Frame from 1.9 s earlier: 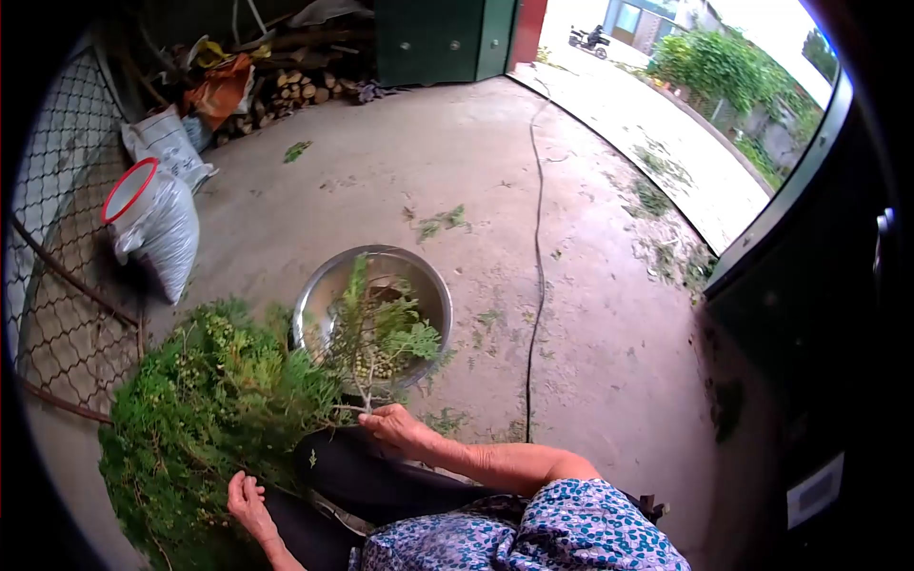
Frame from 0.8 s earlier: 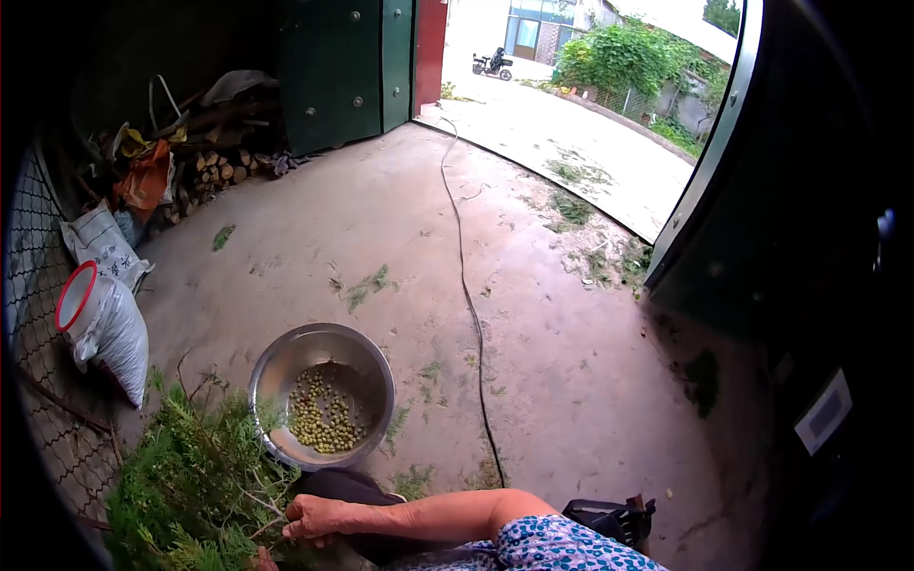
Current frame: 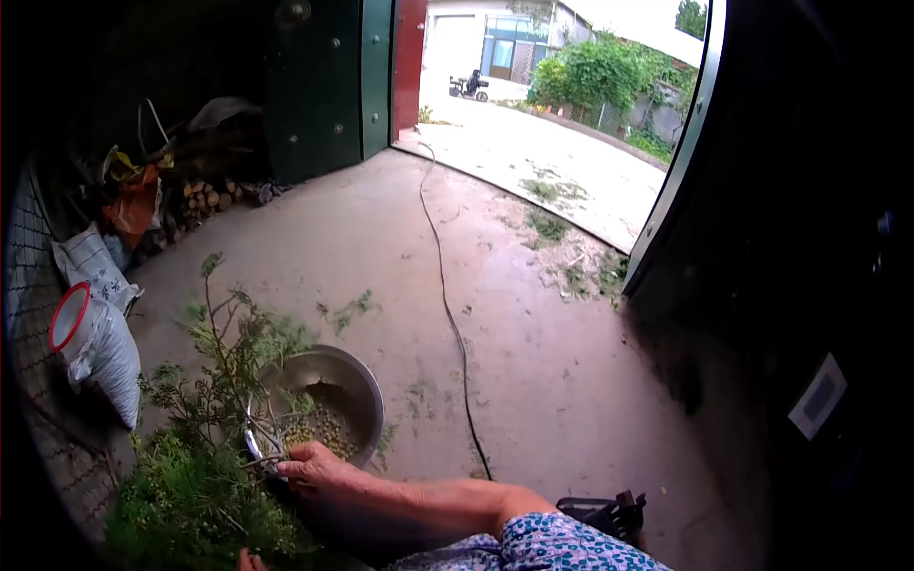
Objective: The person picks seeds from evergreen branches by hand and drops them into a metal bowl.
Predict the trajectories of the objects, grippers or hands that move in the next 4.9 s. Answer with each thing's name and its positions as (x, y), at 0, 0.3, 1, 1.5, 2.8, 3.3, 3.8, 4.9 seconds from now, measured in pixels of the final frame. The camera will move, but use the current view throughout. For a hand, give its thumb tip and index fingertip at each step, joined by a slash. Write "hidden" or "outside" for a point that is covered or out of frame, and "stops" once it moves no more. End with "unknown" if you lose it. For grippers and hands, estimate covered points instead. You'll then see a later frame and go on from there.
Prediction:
sparse evergreen branch: (228, 393) (353, 382) hidden hidden hidden hidden hidden hidden
evergreen branch with long bare stem: hidden (240, 530) (240, 530) (240, 530) (233, 517) (211, 524) (178, 559) outside
left hand: (258, 555)/(246, 548) (253, 561)/(243, 555) (260, 567)/(250, 559) outside outside outside (168, 570)/(169, 556) (171, 561)/(174, 556)
right hand: (277, 465)/(285, 476) (392, 422)/(393, 432) (529, 402)/(529, 400) (290, 452)/(289, 458) (230, 526)/(223, 516) (195, 509)/(191, 504) (171, 523)/(168, 520) (163, 536)/(164, 538)

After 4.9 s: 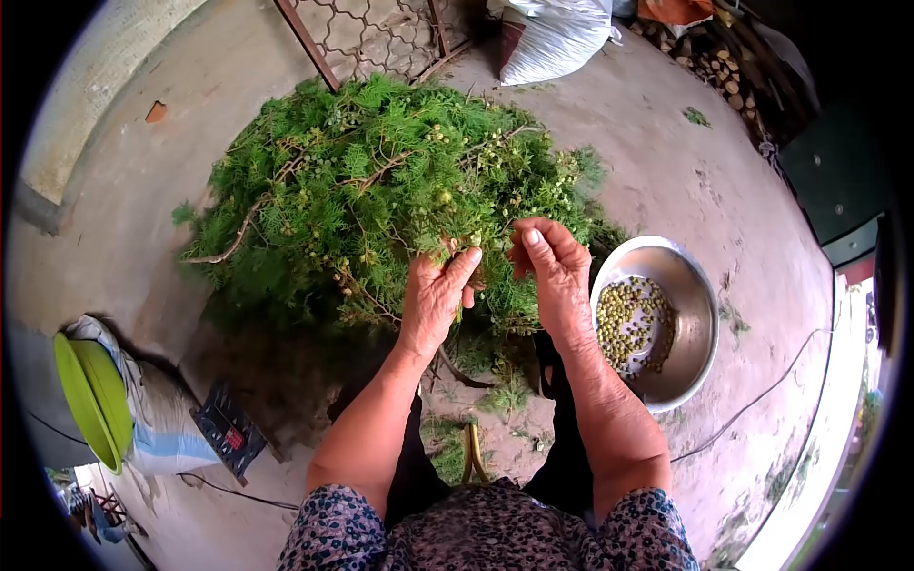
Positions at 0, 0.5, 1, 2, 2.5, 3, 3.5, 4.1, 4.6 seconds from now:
evergreen branch with long bare stem: (443, 250) (456, 251) (460, 255) (471, 266) (455, 258) (454, 258) (463, 252) (467, 249) (460, 257)
left hand: (477, 249)/(485, 247) (486, 258)/(488, 258) (500, 264)/(499, 267) (499, 268)/(491, 245) (482, 253)/(482, 253) (481, 254)/(478, 260) (482, 252)/(484, 257) (486, 254)/(481, 263) (491, 260)/(473, 278)
right hand: (529, 231)/(517, 227) (518, 238)/(506, 250) (504, 255)/(498, 245) (519, 236)/(508, 232) (516, 234)/(505, 230) (495, 250)/(490, 243) (498, 248)/(495, 242) (501, 246)/(496, 251) (531, 224)/(529, 232)

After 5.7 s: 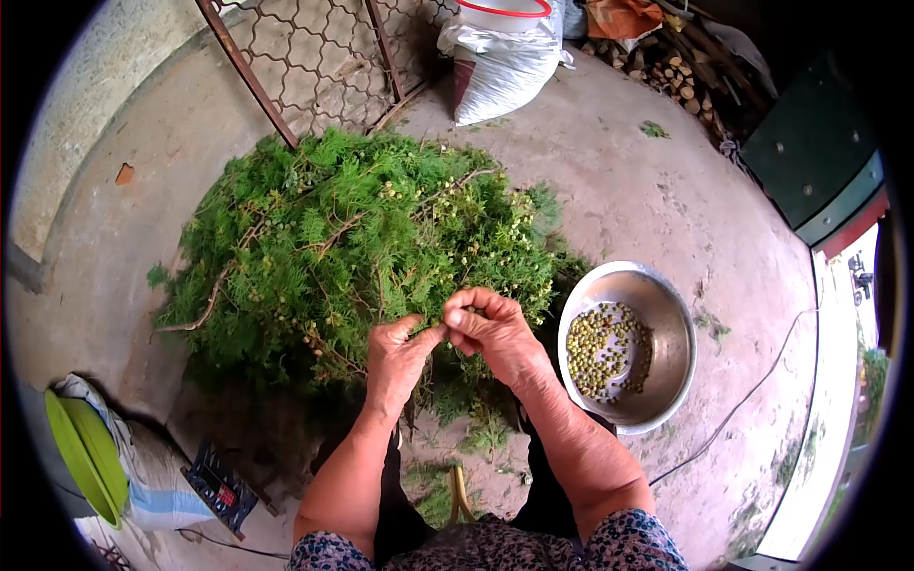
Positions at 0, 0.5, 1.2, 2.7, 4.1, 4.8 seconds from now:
evergreen branch with long bare stem: (414, 314) (428, 331) (393, 340) hidden hidden hidden
forked evergreen branch with yellow seed clusters: hidden hidden hidden hidden (347, 283) (368, 235)
left hand: (440, 327)/(437, 332) (445, 331)/(445, 327) (361, 288)/(363, 325) (307, 304)/(314, 305) (248, 320)/(256, 317) (273, 307)/(281, 301)
right hand: (453, 311)/(450, 307) (475, 295)/(466, 305) (593, 321)/(591, 304) (720, 547)/(717, 544) (361, 275)/(354, 278) (411, 120)/(396, 119)

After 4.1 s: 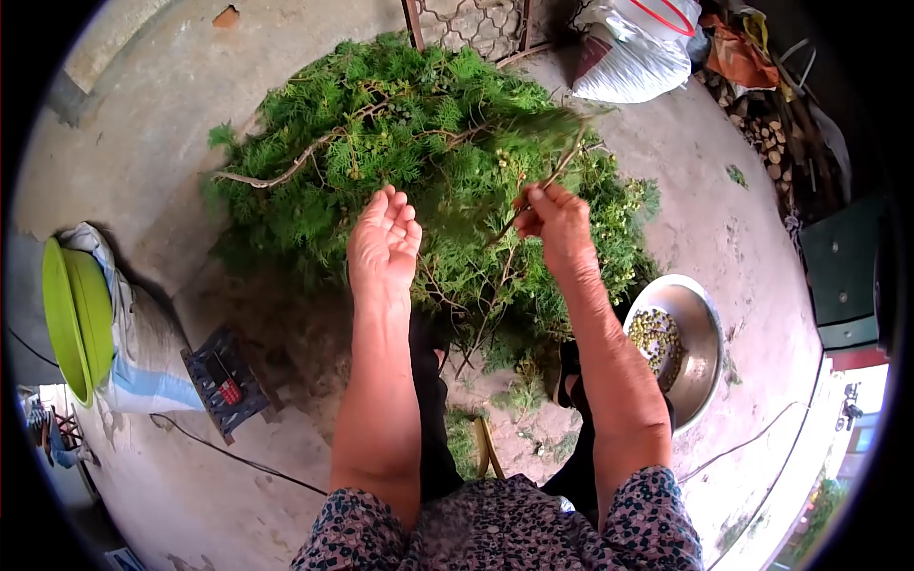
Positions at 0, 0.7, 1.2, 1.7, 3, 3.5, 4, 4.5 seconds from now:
forked evergreen branch with yellow seed clusters: (514, 193) (615, 155) (566, 231) (513, 238) (597, 243) (574, 250) (588, 267) (597, 272)
left hand: (380, 190)/(388, 191) (424, 186)/(432, 183) (508, 195)/(518, 201) (488, 200)/(500, 201) (605, 242)/(590, 225) (578, 217)/(548, 206) (600, 244)/(601, 233) (611, 254)/(608, 250)
right hand: (535, 190)/(523, 190) (704, 93)/(682, 81) (566, 295)/(567, 292) (559, 326)/(554, 324) (596, 256)/(599, 243) (597, 250)/(587, 262) (616, 242)/(617, 223) (657, 223)/(642, 221)

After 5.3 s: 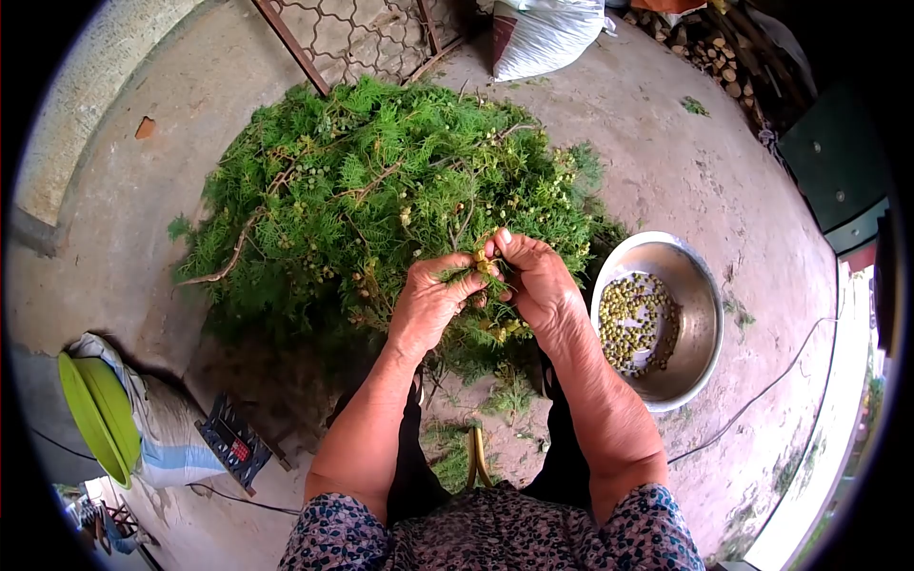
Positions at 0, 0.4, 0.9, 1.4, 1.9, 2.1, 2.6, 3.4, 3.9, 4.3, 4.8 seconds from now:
forked evergreen branch with yellow seed clusters: (471, 297) (469, 299) (468, 299) (467, 297) (451, 280) (449, 280) (450, 282) (450, 266) (436, 274) (446, 285) (451, 295)
left hand: (484, 276)/(488, 263) (487, 279)/(485, 271) (479, 267)/(477, 263) (468, 257)/(468, 256) (405, 225)/(418, 230) (402, 225)/(418, 233) (404, 233)/(421, 245) (393, 251)/(364, 228) (424, 240)/(422, 233) (447, 252)/(450, 252) (450, 259)/(453, 261)
right hand: (504, 229)/(492, 249) (484, 244)/(477, 248) (498, 234)/(485, 245) (517, 219)/(505, 232) (512, 239)/(505, 230) (487, 249)/(481, 254) (450, 268)/(443, 281) (453, 266)/(458, 288) (441, 284)/(450, 285) (476, 234)/(467, 245) (493, 228)/(479, 251)

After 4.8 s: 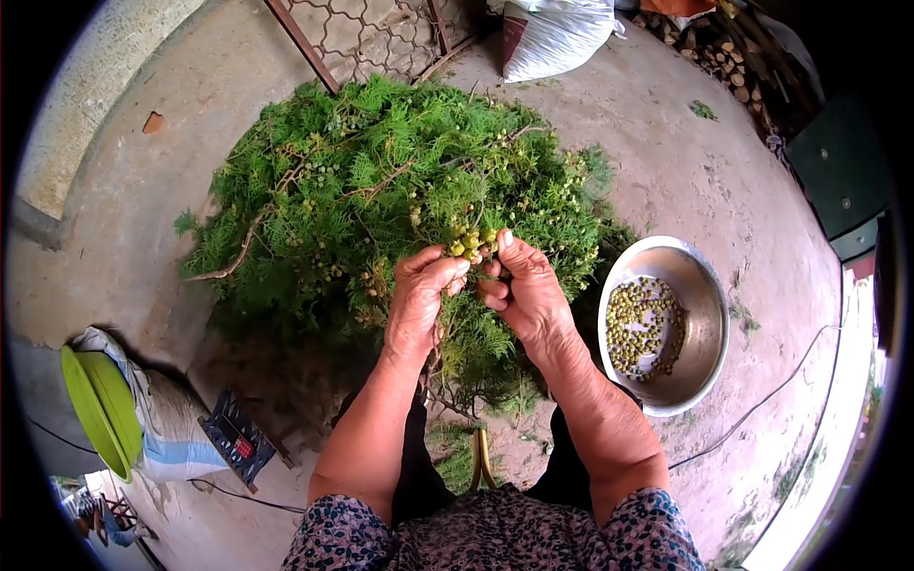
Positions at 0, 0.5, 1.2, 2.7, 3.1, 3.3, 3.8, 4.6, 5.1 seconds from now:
forked evergreen branch with yellow seed clusters: (463, 297) (466, 295) (462, 291) (467, 298) (467, 301) (474, 301) (474, 302) (506, 315) (515, 325)
handful of green seeds: hidden hidden (528, 259) hidden hidden hidden hidden (661, 286) hidden
left hand: (463, 260)/(465, 263) (462, 263)/(471, 260) (452, 246)/(460, 243) (481, 263)/(479, 253) (482, 264)/(484, 262) (485, 266)/(481, 274) (485, 266)/(484, 275) (509, 278)/(509, 281) (536, 299)/(530, 307)
right hand: (507, 230)/(493, 253) (510, 234)/(499, 234) (544, 221)/(518, 229) (481, 254)/(486, 257) (520, 239)/(518, 228) (495, 254)/(495, 238) (525, 235)/(515, 237) (652, 275)/(669, 273) (629, 246)/(617, 235)

